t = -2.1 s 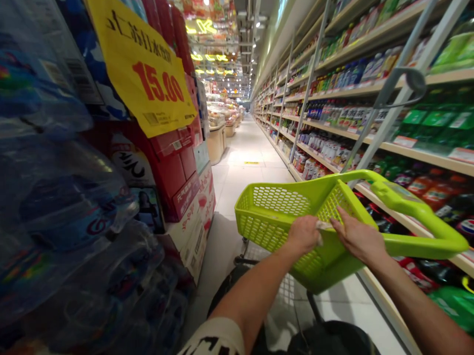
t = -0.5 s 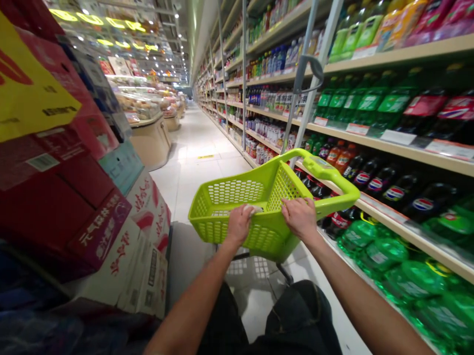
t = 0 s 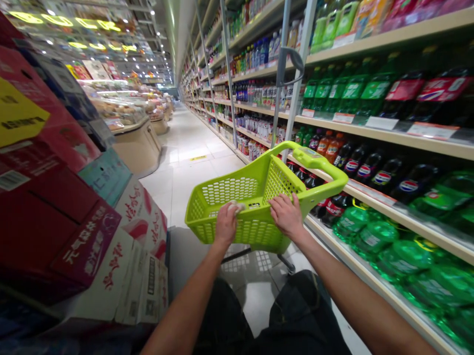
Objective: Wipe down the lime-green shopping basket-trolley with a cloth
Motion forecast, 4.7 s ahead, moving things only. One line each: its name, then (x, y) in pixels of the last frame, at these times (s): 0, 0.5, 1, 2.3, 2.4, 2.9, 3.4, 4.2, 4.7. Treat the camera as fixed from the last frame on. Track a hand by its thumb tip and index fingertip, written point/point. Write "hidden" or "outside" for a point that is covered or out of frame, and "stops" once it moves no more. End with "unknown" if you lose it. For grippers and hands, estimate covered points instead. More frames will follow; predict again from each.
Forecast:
beige patterned wiping cloth: (236, 207) (226, 215) (230, 211) (259, 211) (269, 201) (310, 183) (312, 179) (271, 199) (268, 198)
left hand: (233, 216)/(238, 209) (226, 223)/(230, 213) (228, 222)/(232, 212) (235, 215)/(233, 207) (229, 217)/(226, 210) (226, 217)/(226, 213) (227, 217)/(227, 214) (229, 216)/(230, 213) (232, 217)/(233, 214)
right hand: (271, 209)/(267, 202) (280, 203)/(278, 198) (263, 213)/(260, 203) (258, 211)/(255, 199) (263, 205)/(258, 198) (305, 187)/(300, 183) (304, 185)/(299, 179) (273, 207)/(272, 192) (274, 205)/(267, 198)

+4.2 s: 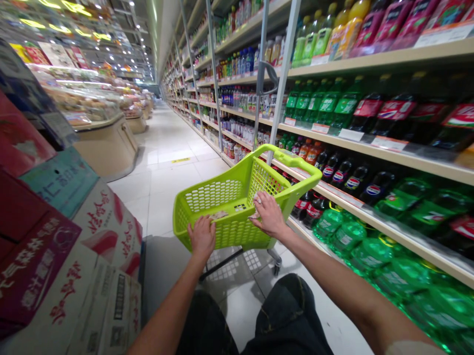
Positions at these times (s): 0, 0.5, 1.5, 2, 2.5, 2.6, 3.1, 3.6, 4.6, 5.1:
lime-green shopping basket-trolley: (237, 203) (238, 204) (244, 200) (244, 199) (241, 197) (240, 197) (242, 198) (248, 204) (247, 201) (239, 196)
beige patterned wiping cloth: (256, 204) (253, 203) (240, 209) (227, 216) (225, 214) (214, 217) (230, 214) (234, 226) (204, 243) (231, 234)
left hand: (213, 223)/(214, 220) (216, 224)/(217, 220) (221, 231)/(223, 218) (219, 233)/(221, 219) (222, 219)/(226, 211) (208, 218)/(213, 214) (227, 217)/(230, 216) (233, 229)/(235, 218) (197, 239)/(203, 232) (230, 242)/(235, 232)
right hand: (258, 213)/(257, 198) (260, 210)/(252, 203) (250, 217)/(242, 210) (237, 224)/(229, 214) (244, 218)/(236, 206) (244, 216)/(236, 208) (247, 224)/(236, 213) (248, 231)/(239, 218) (251, 226)/(241, 212) (243, 221)/(238, 212)

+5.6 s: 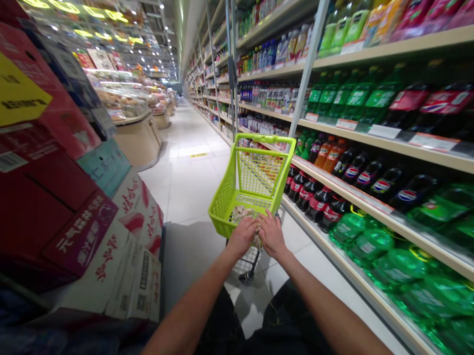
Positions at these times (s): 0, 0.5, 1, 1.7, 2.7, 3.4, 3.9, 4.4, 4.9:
beige patterned wiping cloth: (256, 235) (255, 229) (263, 232) (240, 223) (235, 226) (264, 233) (264, 230) (259, 229) (257, 227)
left hand: (249, 230)/(255, 225) (250, 225)/(255, 221) (257, 227)/(262, 223) (242, 223)/(247, 219) (237, 221)/(241, 215) (256, 228)/(262, 222) (257, 227)/(262, 221) (255, 226)/(260, 219) (253, 226)/(257, 218)
right hand: (259, 229)/(254, 220) (267, 225)/(264, 215) (267, 227)/(266, 214) (269, 229)/(267, 217) (271, 234)/(268, 221) (269, 235)/(265, 221) (271, 235)/(266, 221) stops

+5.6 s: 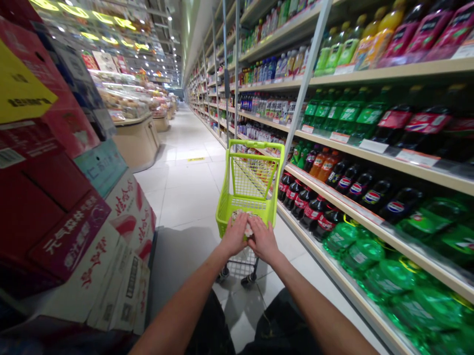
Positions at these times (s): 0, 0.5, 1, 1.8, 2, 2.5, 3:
beige patterned wiping cloth: (248, 229) (265, 232) (255, 227) (273, 223) (247, 229) (253, 229) (243, 235)
left hand: (244, 237)/(247, 217) (227, 227)/(230, 222) (253, 239)/(260, 231) (226, 232)/(233, 221) (231, 233)/(237, 222) (233, 235)/(240, 223) (229, 233)/(238, 222)
right hand: (253, 237)/(249, 219) (273, 237)/(266, 231) (256, 233)/(253, 218) (274, 232)/(265, 224) (256, 235)/(247, 227) (264, 235)/(254, 226) (249, 239)/(239, 231)

